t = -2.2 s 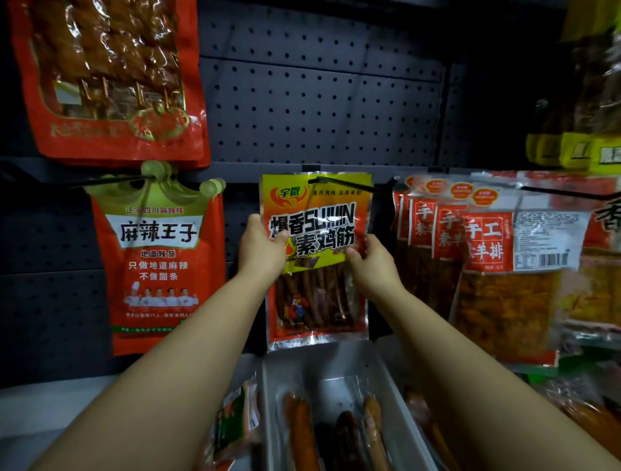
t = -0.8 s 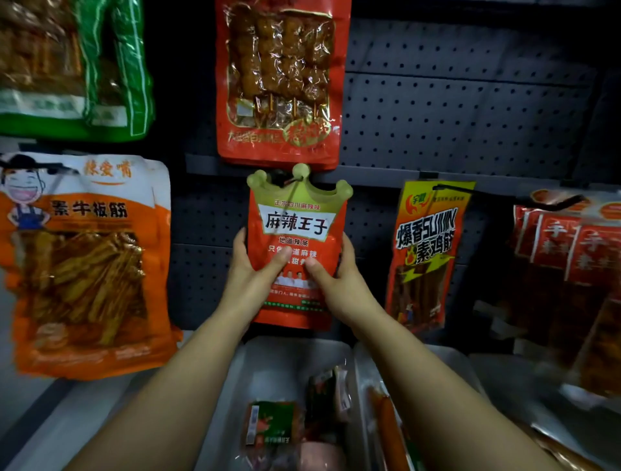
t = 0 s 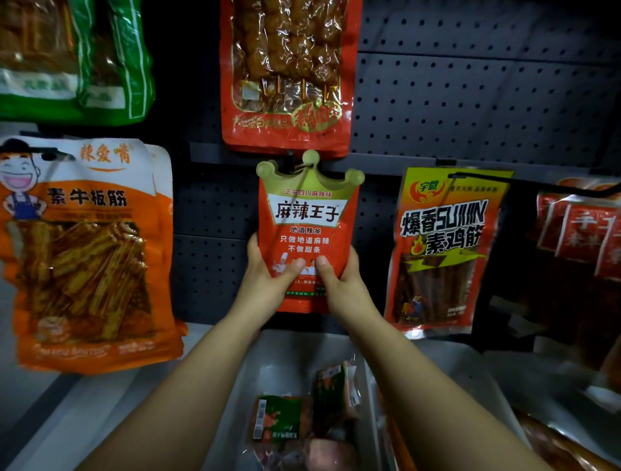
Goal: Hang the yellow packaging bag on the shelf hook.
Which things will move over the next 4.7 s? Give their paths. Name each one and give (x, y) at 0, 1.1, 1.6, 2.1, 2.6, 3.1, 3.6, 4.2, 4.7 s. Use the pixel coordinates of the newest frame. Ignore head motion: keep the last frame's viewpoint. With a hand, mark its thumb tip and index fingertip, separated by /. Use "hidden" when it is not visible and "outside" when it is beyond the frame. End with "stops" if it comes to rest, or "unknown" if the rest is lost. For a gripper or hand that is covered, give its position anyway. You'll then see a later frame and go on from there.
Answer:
red snack bag with green crown top: (307, 237) (344, 241) stops
yellow snack bag: hidden hidden outside outside outside outside outside (469, 369) (567, 305)
left hand: (305, 258)/(272, 228) outside outside outside outside outside outside (410, 277)/(408, 278) (537, 250)/(531, 252)
right hand: (317, 254)/(334, 236) outside outside outside outside outside outside outside outside

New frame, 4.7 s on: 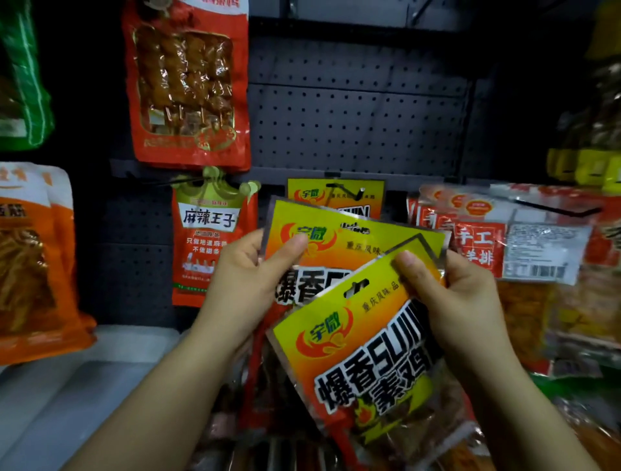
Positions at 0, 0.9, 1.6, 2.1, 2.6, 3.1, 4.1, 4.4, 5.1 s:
yellow snack bag: (315, 272) (308, 247) (313, 227) (316, 224) (328, 206) hidden hidden hidden hidden
yellow snack bag: (380, 369) (381, 330) (365, 291) (356, 288) (345, 312) (360, 293) (331, 263) (327, 255) (329, 254)
left hand: (306, 237)/(316, 240) (310, 200)/(312, 202) (310, 204)/(306, 212) (302, 211)/(290, 205) (326, 242)/(323, 238) (342, 196)/(335, 198) (302, 224)/(297, 225) (303, 219)/(288, 219) (302, 271)/(286, 252)
right hand: (406, 256)/(392, 259) (393, 212)/(392, 242) (375, 198)/(374, 217) (373, 206)/(386, 205) (400, 226)/(389, 239) (421, 179)/(425, 207) (370, 244)/(370, 261) (366, 238)/(372, 257) (362, 281)/(363, 275)

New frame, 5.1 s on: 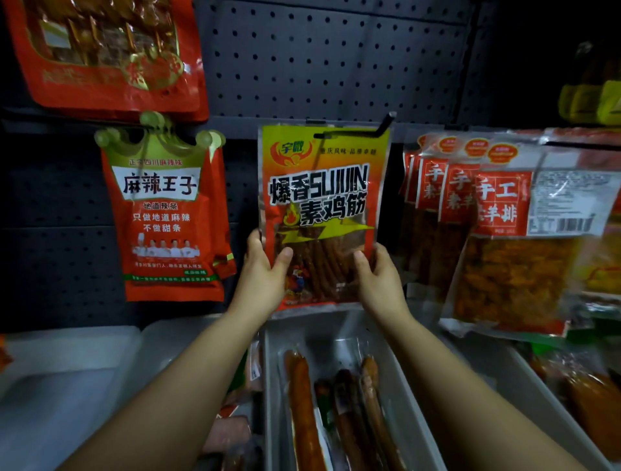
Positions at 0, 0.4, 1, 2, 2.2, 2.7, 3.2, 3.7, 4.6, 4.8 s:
yellow snack bag: (320, 221) (392, 110) stops
yellow snack bag: hidden hidden outside outside outside outside outside (284, 330) (299, 279) (297, 265)
yellow snack bag: hidden hidden hidden outside outside outside outside (565, 352) (446, 319) (438, 308)
left hand: (288, 244)/(265, 222) (299, 339)/(282, 309) outside outside outside outside (527, 438)/(471, 415) (224, 265)/(221, 290) (294, 118)/(312, 161) (291, 97)/(315, 136)
right hand: (357, 250)/(357, 244) (395, 336)/(406, 299) outside outside outside outside outside (595, 211)/(601, 209) (510, 153)/(506, 195) (495, 140)/(493, 179)

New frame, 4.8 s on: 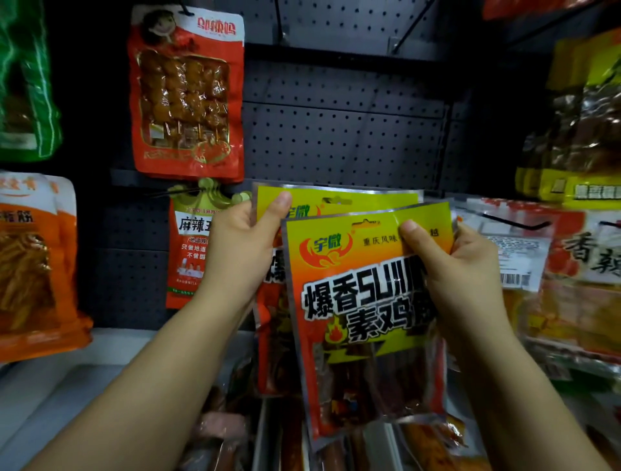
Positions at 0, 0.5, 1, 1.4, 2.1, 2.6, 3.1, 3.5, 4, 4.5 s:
yellow snack bag: (277, 286) (280, 293) (283, 262) (284, 258) (315, 208) (315, 208) hidden hidden hidden hidden
yellow snack bag: (371, 325) (364, 331) (349, 298) (344, 290) (328, 303) (327, 299) (316, 276) (315, 271) (319, 266) (319, 272)
left hand: (284, 192)/(297, 213) (289, 208)/(294, 229) (292, 212)/(280, 226) (293, 206)/(288, 214) (300, 237)/(299, 241) (297, 208)/(303, 208) (290, 232)/(282, 237) (291, 227)/(282, 229) (297, 289)/(275, 259) (286, 329)/(262, 296)
right hand: (406, 221)/(411, 243) (391, 238)/(395, 259) (366, 222)/(371, 230) (362, 220)/(366, 228) (379, 234)/(374, 240) (378, 214)/(373, 221) (359, 234)/(358, 249) (354, 222)/(360, 243) (343, 285)/(354, 271) (359, 332)/(371, 313)

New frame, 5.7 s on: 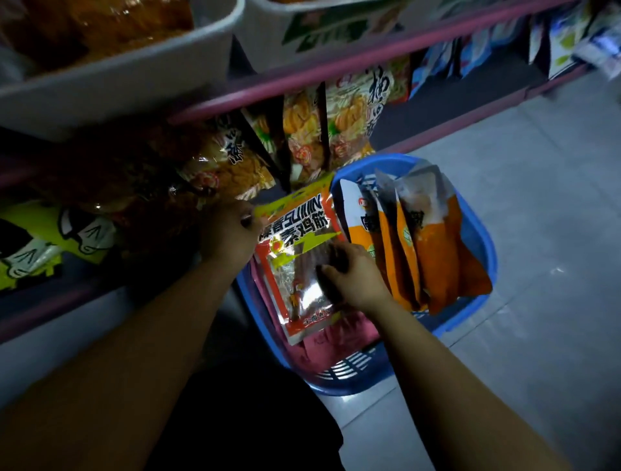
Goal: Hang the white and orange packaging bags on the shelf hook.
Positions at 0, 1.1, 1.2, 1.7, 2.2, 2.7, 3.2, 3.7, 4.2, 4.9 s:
yellow snack bag: (301, 257) (258, 210) (257, 211) (257, 217) (232, 220) (224, 191) hidden hidden hidden hidden
white and orange snack pouch: (363, 228) (363, 228) (363, 228) (383, 234) (364, 261) (344, 259) hidden hidden hidden hidden
left hand: (263, 215)/(252, 217) (236, 192)/(235, 188) (234, 195)/(232, 190) (233, 198)/(234, 191) (212, 203)/(209, 191) (198, 193)/(197, 180) unknown
right hand: (322, 265)/(333, 243) (424, 223)/(450, 204) (421, 225)/(431, 216) (356, 267)/(356, 262) (327, 242)/(361, 185) (352, 199)/(352, 202) unknown

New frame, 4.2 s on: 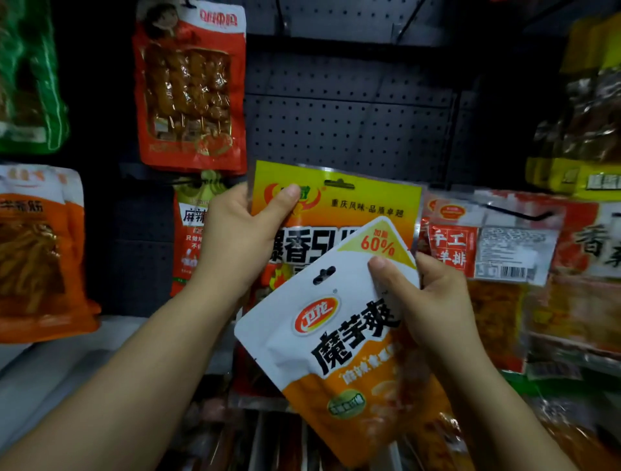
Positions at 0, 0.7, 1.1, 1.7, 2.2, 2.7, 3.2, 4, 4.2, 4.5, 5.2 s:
yellow snack bag: (315, 243) (311, 244) (315, 237) (319, 229) (318, 248) (320, 254) (313, 243) hidden hidden hidden hidden
white and orange snack pouch: (347, 340) (342, 339) (341, 319) (343, 306) (340, 335) (339, 348) (337, 341) outside outside outside (266, 42)
left hand: (293, 185)/(297, 196) (290, 202)/(294, 208) (300, 207)/(299, 206) (301, 203)/(295, 204) (285, 242)/(282, 246) (281, 269)/(284, 254) (279, 306)/(258, 280) outside outside outside outside
right hand: (375, 260)/(368, 271) (362, 266)/(355, 275) (357, 249)/(355, 262) (352, 238)/(350, 244) (349, 271)/(355, 263) (349, 287)/(349, 281) (367, 276)/(371, 289) outside outside outside outside

